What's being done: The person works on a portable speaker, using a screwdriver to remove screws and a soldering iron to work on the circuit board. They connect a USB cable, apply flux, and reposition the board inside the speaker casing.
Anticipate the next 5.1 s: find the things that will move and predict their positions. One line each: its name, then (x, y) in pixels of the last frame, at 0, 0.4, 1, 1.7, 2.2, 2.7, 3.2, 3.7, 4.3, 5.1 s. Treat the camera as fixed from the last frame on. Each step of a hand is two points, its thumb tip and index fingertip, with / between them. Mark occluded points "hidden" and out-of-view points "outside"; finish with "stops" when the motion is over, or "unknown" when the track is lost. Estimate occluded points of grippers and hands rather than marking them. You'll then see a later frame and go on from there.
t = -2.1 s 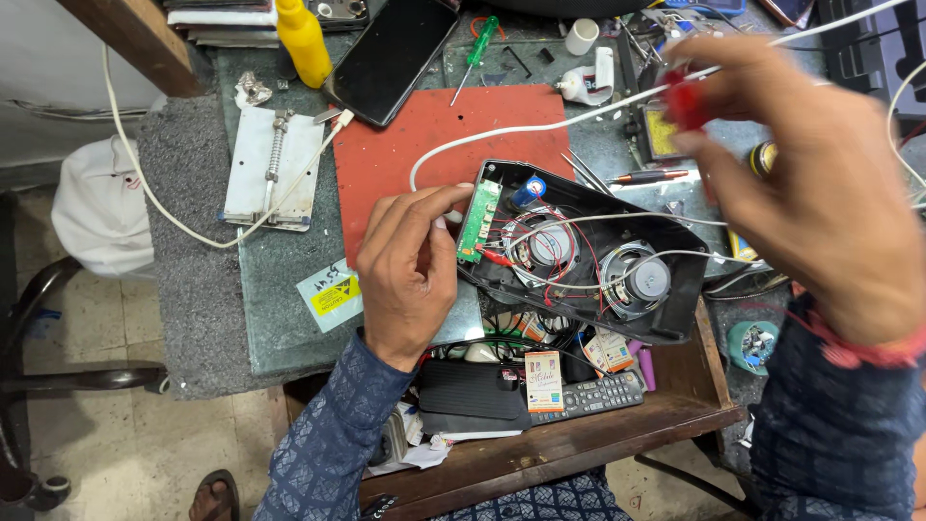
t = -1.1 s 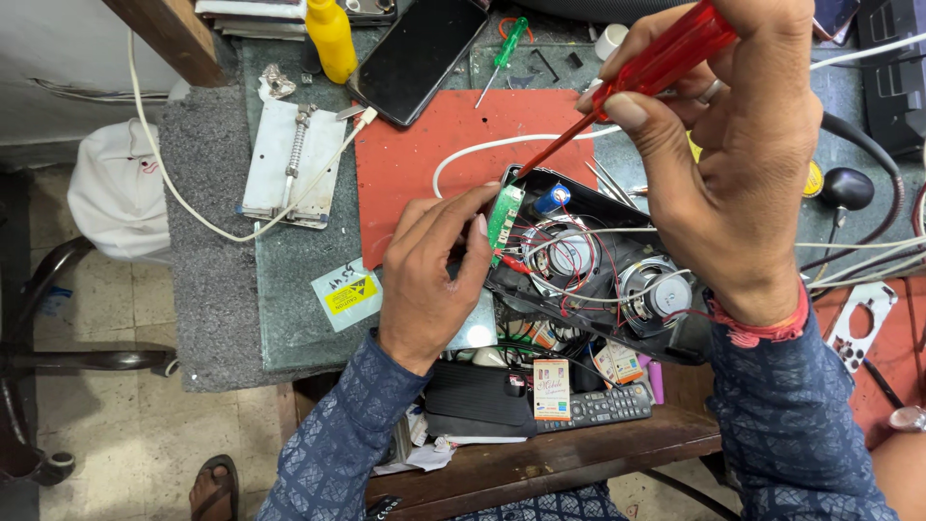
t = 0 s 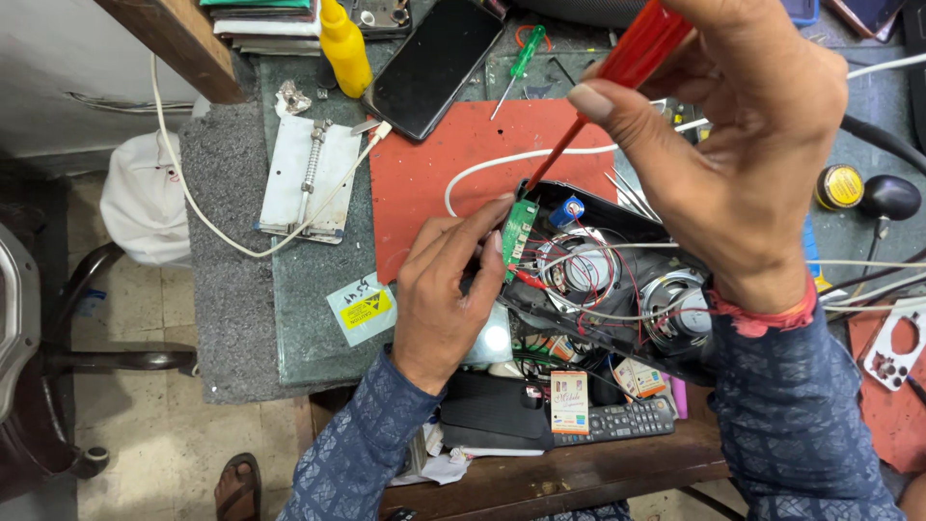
red-handled screwdriver: (608, 84) (615, 89) (613, 103) (577, 109) (585, 114) (586, 116) (634, 96) (816, 127) outside outside
white USB cable: (579, 151) (579, 151) (579, 151) (579, 151) (579, 151) (579, 151) (579, 151) (627, 150) (675, 129) (640, 115)
black speaker casing: (619, 284) (619, 284) (619, 284) (619, 284) (619, 284) (619, 284) (619, 284) (634, 297) (636, 285) (613, 277)
left hand: (497, 243)/(502, 200) (523, 212)/(526, 163) (549, 176)/(546, 154) (559, 170)/(523, 167) (549, 181)/(526, 172) (547, 191)/(528, 176) (534, 231)/(544, 198) (543, 231)/(545, 216) (554, 224)/(547, 211) (476, 149)/(456, 147)
right hand: (605, 108)/(639, 9) (568, 106)/outside (579, 120)/outside (546, 158)/(570, 125) (550, 181)/(553, 137) (559, 176)/(567, 138) (609, 157)/(604, 127) (716, 185)/(740, 160) (818, 284)/(867, 256) (807, 298)/(910, 261)

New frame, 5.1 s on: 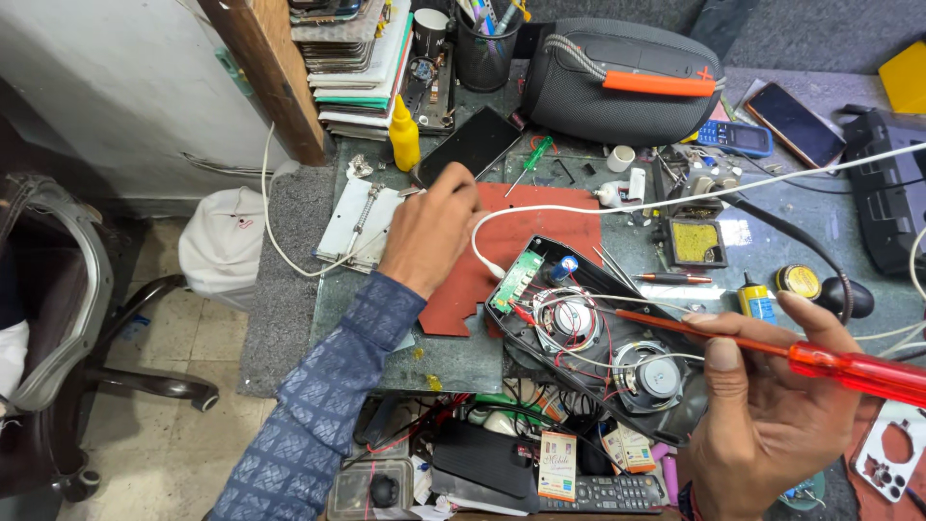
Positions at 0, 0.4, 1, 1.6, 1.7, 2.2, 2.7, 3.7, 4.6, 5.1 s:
red-handled screwdriver: (810, 360) (757, 318) (591, 274) (562, 268) (557, 264) (563, 261) (562, 261) (594, 242) (627, 276) (750, 321)
black speaker casing: (608, 340) (608, 340) (608, 340) (608, 340) (608, 340) (608, 340) (608, 340) (568, 321) (584, 341) (598, 352)
left hand: (483, 213)/(468, 210) (482, 210)/(474, 208) (495, 319)/(507, 291) (498, 318)/(509, 286) (508, 315)/(515, 281) (518, 301)/(515, 283) (524, 305)/(499, 287) (514, 309)/(513, 299) (525, 304)/(521, 294) (507, 312)/(507, 305)
right hand: (718, 333)/(789, 307) (678, 309)/(760, 270) (558, 294)/(561, 257) (541, 292)/(548, 265) (537, 288)/(545, 265) (535, 285)/(541, 264) (517, 291)/(521, 270) (554, 273)/(553, 263) (580, 291)/(601, 249) (734, 337)/(753, 302)

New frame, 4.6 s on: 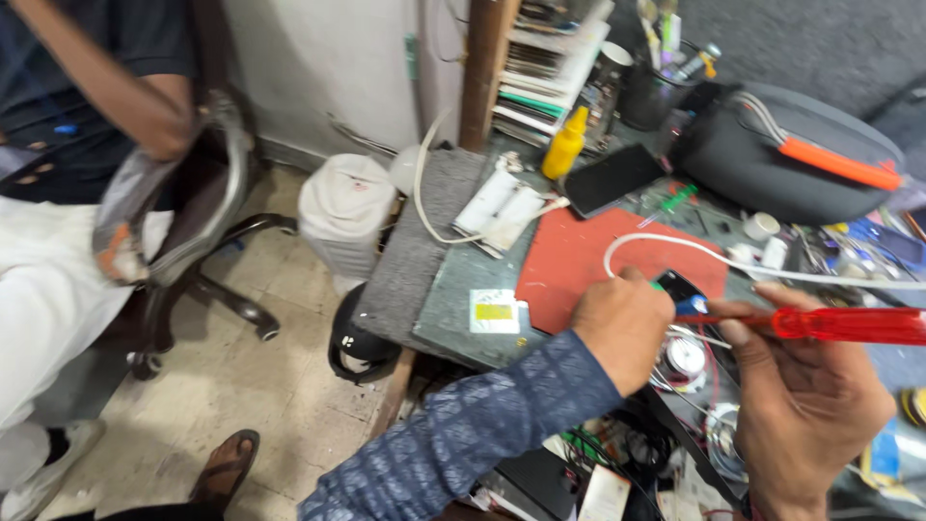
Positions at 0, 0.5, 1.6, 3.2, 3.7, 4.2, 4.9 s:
red-handled screwdriver: (799, 324) outside (792, 399) hidden hidden (734, 392) (815, 371)
black speaker casing: (702, 384) (720, 397) (736, 395) (714, 374) (690, 356) stops
left hand: (646, 330)/(643, 320) (627, 332)/(628, 325) (623, 333)/(626, 328) (661, 334)/(666, 320) (662, 273)/(662, 253) (592, 236)/(594, 231) (598, 242)/(608, 230)
right hand: (738, 326)/(775, 292) (920, 412)/outside (802, 428)/(863, 398) unknown

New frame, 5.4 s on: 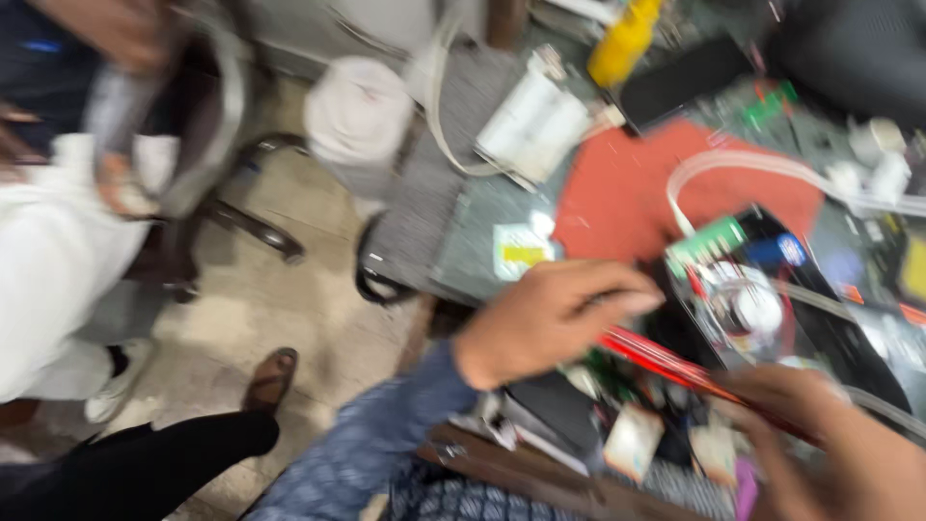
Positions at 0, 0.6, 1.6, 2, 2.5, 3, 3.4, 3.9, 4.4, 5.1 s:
red-handled screwdriver: (680, 372) (543, 395) (601, 380) stops
green circuit board: (703, 243) (703, 243) (703, 243) (694, 249) (693, 249) (689, 249) (686, 250) (683, 251) (693, 250) (693, 248)
white USB cable: (825, 185) (825, 185) (825, 185) (825, 185) (825, 185) (825, 185) (900, 192) (879, 198) (889, 189) (889, 189)
left hand: (648, 301)/(658, 292) (418, 169)/(411, 108) (682, 327)/(694, 240) (677, 325)/(692, 237) (675, 322)/(691, 234) (675, 319)/(688, 237) (660, 228)/(696, 204) (644, 213)/(686, 220) (690, 247)/(733, 206) (683, 240)/(728, 206)
right hand: (734, 408)/(730, 372) (578, 414)/(567, 396) (695, 295)/(725, 268) (745, 273)/(733, 254) (733, 263)/(739, 248) (745, 270)/(743, 252) (728, 260)/(746, 243) (732, 259)/(739, 249) (744, 260)/(740, 253) (753, 263)/(757, 256)

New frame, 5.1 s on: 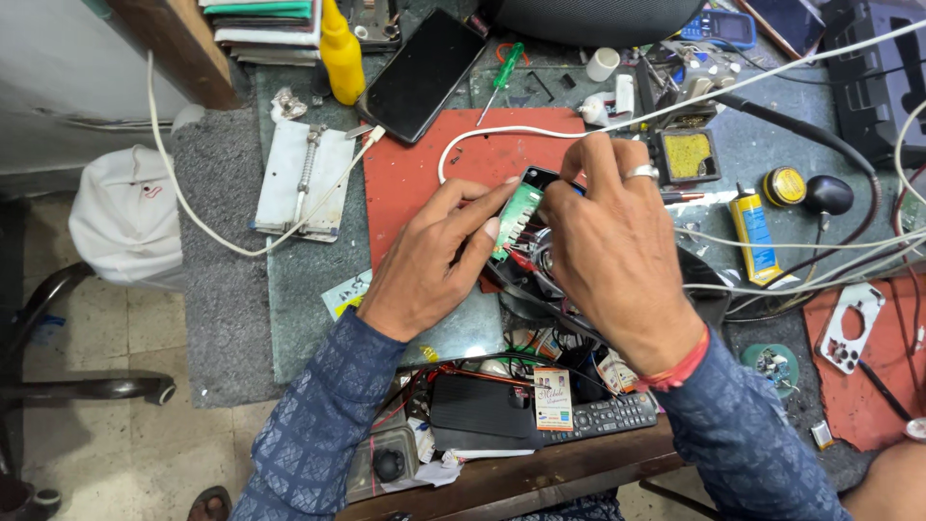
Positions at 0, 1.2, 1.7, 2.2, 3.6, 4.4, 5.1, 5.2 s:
green circuit board: (515, 217) (507, 223) (500, 236) (510, 234) (508, 226) (554, 217) (527, 221) (529, 222)
white test leads with alligator clips: (541, 275) (541, 275) (541, 275) (541, 275) (541, 275) (541, 275) (541, 275) (562, 284)
left hand: (492, 227)/(514, 178) (493, 224)/(513, 177) (487, 223)/(497, 188) (490, 223)/(509, 179) (488, 226)/(496, 167) (501, 247)/(508, 223) (493, 258)/(485, 262) (496, 261)/(489, 270)
right hand: (557, 220)/(557, 213) (542, 234)/(517, 220) (529, 236)/(520, 219) (548, 227)/(536, 207) (545, 208)/(532, 180) (587, 225)/(626, 230) (537, 294)/(567, 280) (530, 294)/(558, 280)

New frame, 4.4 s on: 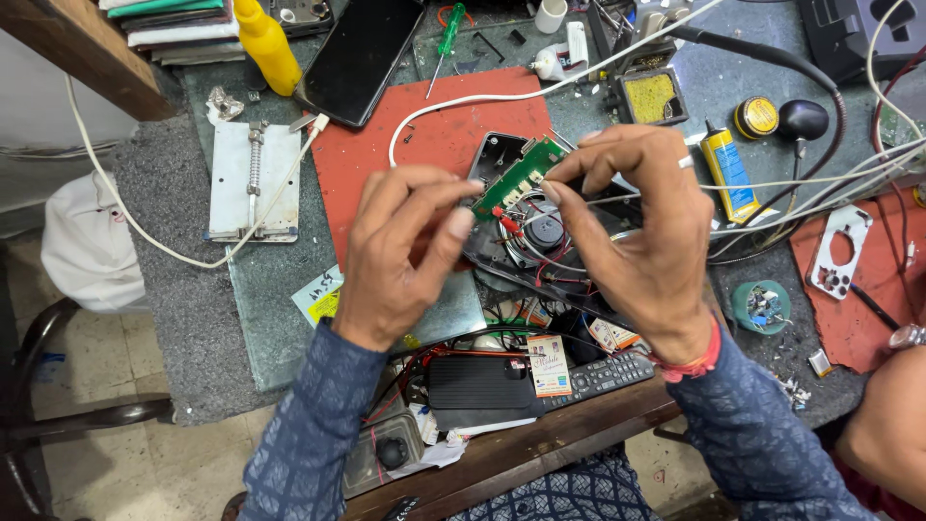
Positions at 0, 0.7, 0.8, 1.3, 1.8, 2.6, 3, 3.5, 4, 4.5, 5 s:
green circuit board: (518, 178) (495, 187) (497, 188) (491, 190) (489, 191) (491, 193) (494, 196) (490, 192) (542, 236) (532, 290) (516, 290)
white test leads with alligator clips: (557, 263) (557, 263) (520, 247) (514, 239) (516, 243) (546, 216) (544, 214) (679, 280) (740, 229) stops
left hand: (468, 217)/(474, 192) (463, 230)/(457, 235) (467, 232)/(463, 242) (462, 234)/(462, 239) (462, 235)/(460, 241) (466, 240)/(469, 252) (466, 242)/(467, 253) (463, 240)/(461, 246) (496, 264)/(490, 240) (489, 297)/(483, 266) (478, 304)/(459, 262)
right hand: (552, 182)/(591, 181) (512, 260)/(539, 241) (506, 261)/(531, 243) (512, 251)/(520, 238) (513, 255)/(521, 243) (504, 244)/(518, 220) (506, 238)/(516, 219) (655, 345)/(676, 315) (638, 355)/(662, 281) (564, 326)/(580, 288) (551, 325)/(571, 285)

